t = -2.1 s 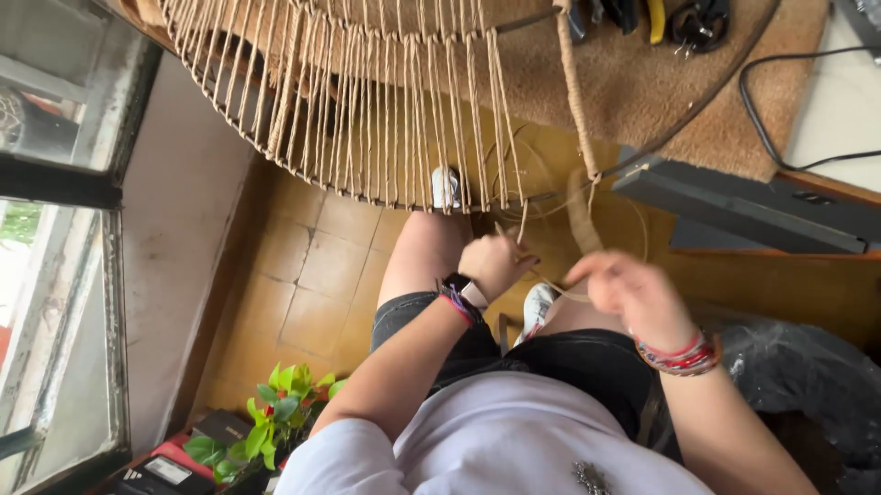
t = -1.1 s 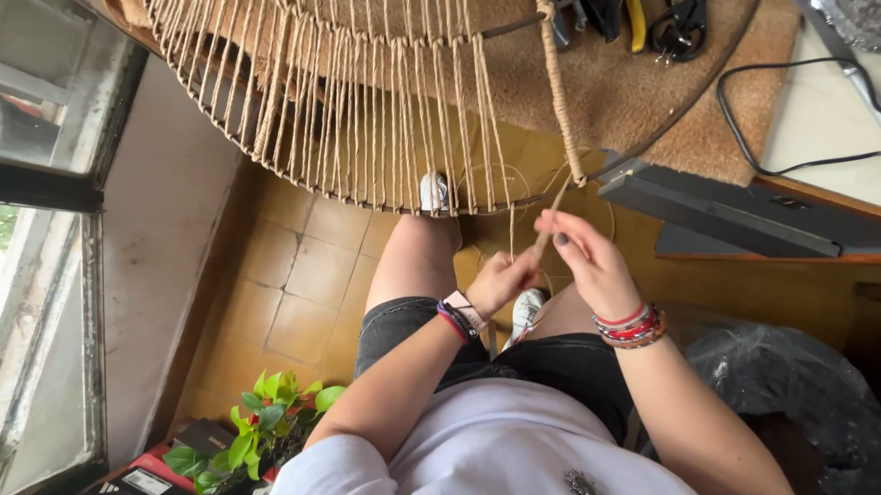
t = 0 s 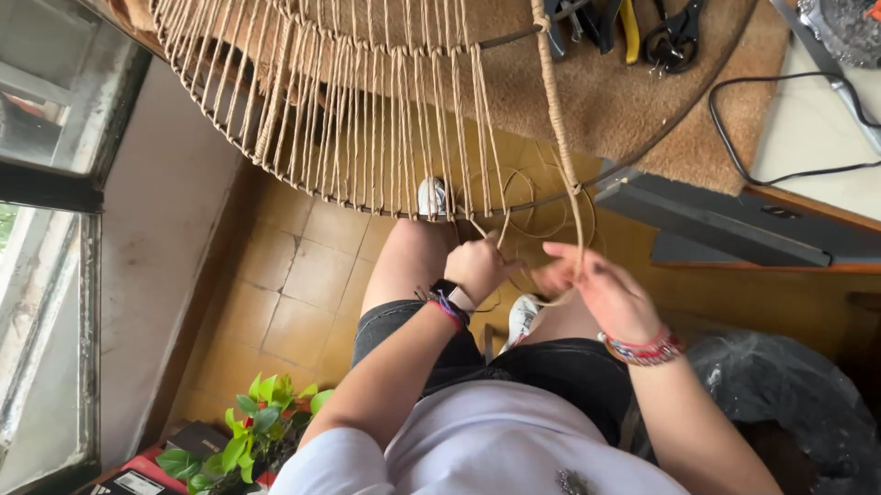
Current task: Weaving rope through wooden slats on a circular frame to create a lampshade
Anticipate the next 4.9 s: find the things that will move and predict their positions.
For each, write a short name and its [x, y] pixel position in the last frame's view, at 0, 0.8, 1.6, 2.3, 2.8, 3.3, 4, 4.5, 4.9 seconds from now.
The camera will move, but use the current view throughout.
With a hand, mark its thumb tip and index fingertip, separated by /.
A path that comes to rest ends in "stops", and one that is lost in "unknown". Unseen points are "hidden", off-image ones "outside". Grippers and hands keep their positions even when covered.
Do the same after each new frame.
tan rope strand: [562, 298] [559, 263] [528, 270] [530, 255] [503, 223] [491, 163] [473, 112] [471, 87] [540, 219]
left hand: [510, 264]/[496, 261] [534, 273]/[519, 292] [527, 270]/[520, 301] [515, 222]/[520, 240] [494, 207]/[501, 220] [491, 154]/[488, 162] [460, 26]/[461, 44] outside/[470, 1] [525, 249]/[517, 273]
right hand: [576, 275]/[553, 268] [554, 297]/[541, 287] [562, 311]/[552, 299] [582, 266]/[565, 254] [508, 308]/[510, 307] [507, 157]/[497, 156] [473, 64]/[475, 79] [500, 35]/[483, 74] [520, 57]/[496, 92]

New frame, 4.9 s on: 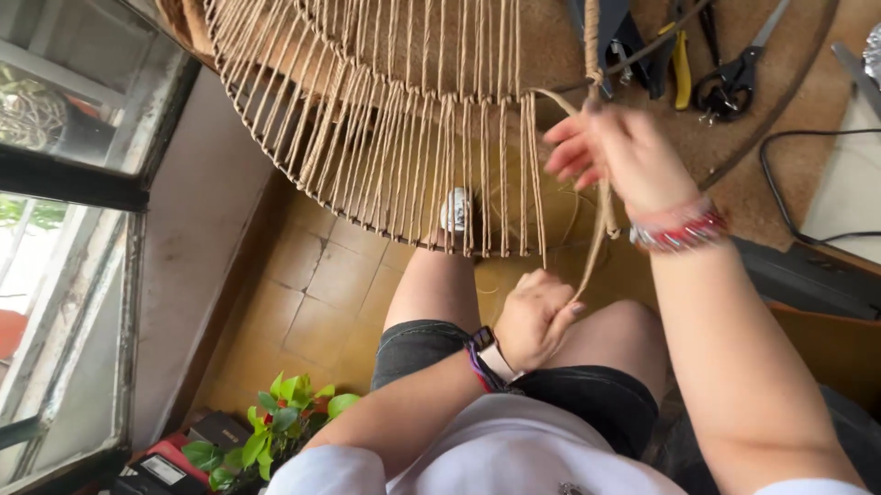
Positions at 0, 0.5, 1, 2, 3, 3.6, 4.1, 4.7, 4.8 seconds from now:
tan rope strand: [589, 268] [571, 243] [545, 262] [576, 275] [579, 277] [548, 264] [549, 265] [576, 323] [568, 304]
left hand: [573, 298]/[561, 317] [562, 263]/[569, 281] [543, 284]/[575, 272] [560, 280]/[552, 285] [553, 287]/[541, 276] [551, 270]/[554, 285] [554, 276]/[561, 289] [556, 288]/[537, 272] [555, 275]/[550, 283]
right hand: [586, 112]/[556, 143] [586, 328]/[570, 308] [562, 334]/[562, 342] [584, 341]/[583, 349] [601, 263]/[570, 255] [581, 341]/[574, 349] [571, 352]/[573, 357] [614, 296]/[581, 296] [584, 335]/[566, 326]

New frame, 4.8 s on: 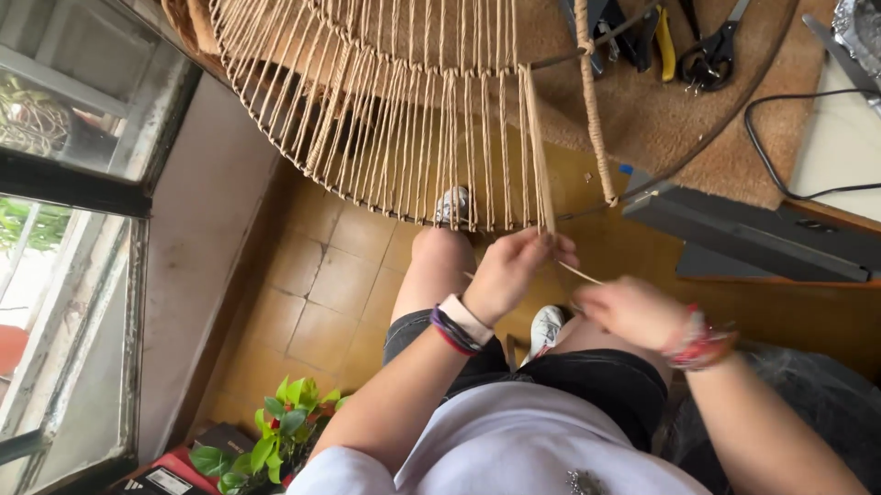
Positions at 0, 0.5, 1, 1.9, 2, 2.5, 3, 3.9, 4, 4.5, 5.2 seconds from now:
tan rope strand: [571, 269] [588, 241] [578, 229] [557, 312] [535, 183] [518, 108] [530, 62] outside outside [678, 4] [587, 73]
left hand: [557, 240]/[553, 249] [563, 249]/[553, 260] [553, 239]/[550, 243] [521, 243]/[524, 180] [532, 235]/[533, 175] [592, 155]/[527, 150] [597, 125]/[551, 141] outside outside [601, 76]/[600, 114] [551, 70]/[556, 112]
right hand: [588, 300]/[569, 293] [587, 289]/[574, 295] [599, 225]/[579, 211] [575, 295]/[556, 294] [598, 256]/[573, 255] [537, 18]/[519, 37] [518, 70]/[498, 78] outside outside outside [639, 136]/[609, 135]

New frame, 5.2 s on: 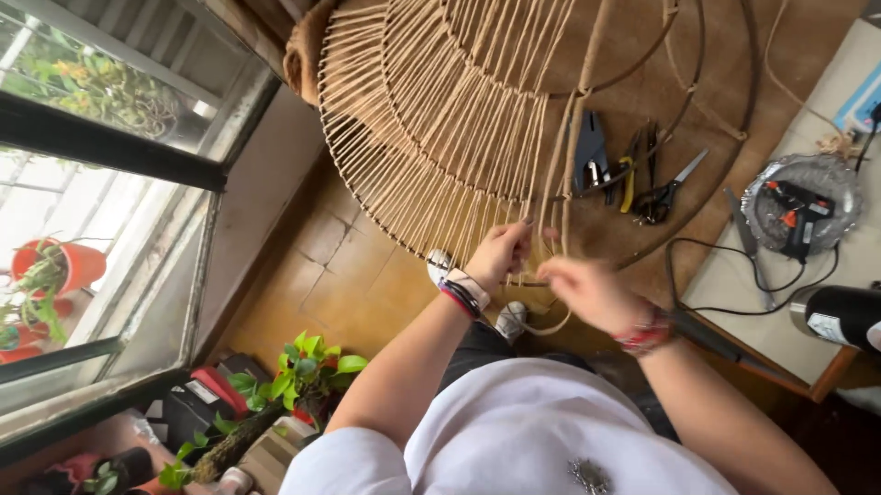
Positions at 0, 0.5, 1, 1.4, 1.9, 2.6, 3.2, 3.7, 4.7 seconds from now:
tan rope strand: [544, 234] [537, 238] [549, 247] [583, 227] [593, 244] [542, 226] [550, 227] [552, 249] [587, 246]
left hand: [527, 222]/[525, 247] [534, 229]/[530, 252] [538, 236]/[531, 252] [537, 238]/[513, 248] [536, 237]/[516, 252] [542, 223]/[532, 256] [533, 223]/[520, 263] [545, 229]/[524, 257] [547, 235]/[526, 258]
right hand: [559, 279]/[546, 273] [563, 277]/[550, 288] [570, 288]/[572, 310] [608, 174]/[589, 188] [630, 197]/[613, 210] [560, 291]/[543, 296] [557, 291]/[546, 293] [560, 280]/[549, 282] [584, 262]/[561, 247]

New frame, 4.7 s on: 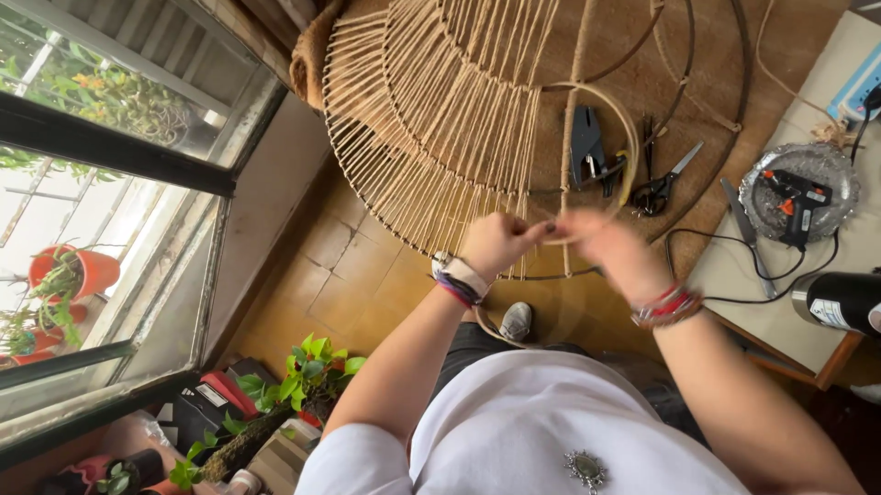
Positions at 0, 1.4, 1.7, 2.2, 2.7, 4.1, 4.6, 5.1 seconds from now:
tan rope strand: [585, 231] [543, 120] [541, 100] outside outside [551, 130] [567, 152] [559, 143]
left hand: [546, 221]/[527, 246] [562, 141]/[550, 156] [557, 134]/[553, 122] outside outside [540, 124]/[538, 154] [556, 149]/[553, 170] [548, 137]/[553, 157]
right hand: [582, 246]/[559, 232] [591, 34]/[580, 42] [533, 88]/[534, 99] outside outside [564, 183]/[556, 179] [560, 217]/[558, 231] [560, 219]/[556, 219]

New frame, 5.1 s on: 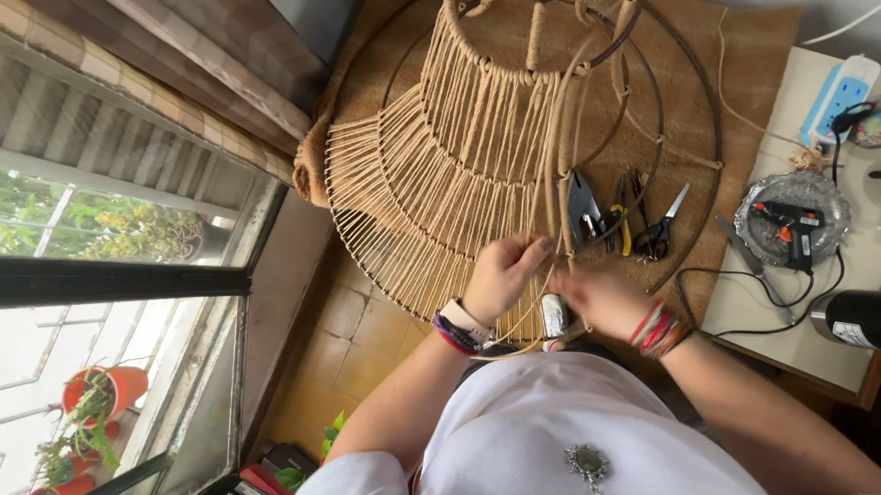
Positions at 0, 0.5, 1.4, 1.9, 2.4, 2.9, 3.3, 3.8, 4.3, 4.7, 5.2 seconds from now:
tan rope strand: [553, 234] [535, 231] [566, 242] [562, 230] [544, 234] [541, 255] [563, 225] [578, 252] [563, 249] [554, 232] [576, 278]
left hand: [544, 240]/[552, 255] [542, 224]/[549, 271] [549, 242]/[541, 266] [552, 231]/[537, 259] [538, 238]/[543, 270] [547, 249]/[534, 279] [540, 242]/[537, 275] [538, 235]/[514, 248] [531, 231]/[511, 240] [536, 231]/[514, 243] [530, 228]/[506, 239]
right hand: [568, 297]/[564, 296] [595, 183]/[559, 186] [573, 305]/[569, 310] [555, 260]/[551, 272] [568, 306]/[564, 311] [569, 304]/[567, 314] [583, 225]/[555, 211] [592, 234]/[558, 230] [588, 260]/[559, 238] [577, 268]/[546, 263] [594, 247]/[565, 226]

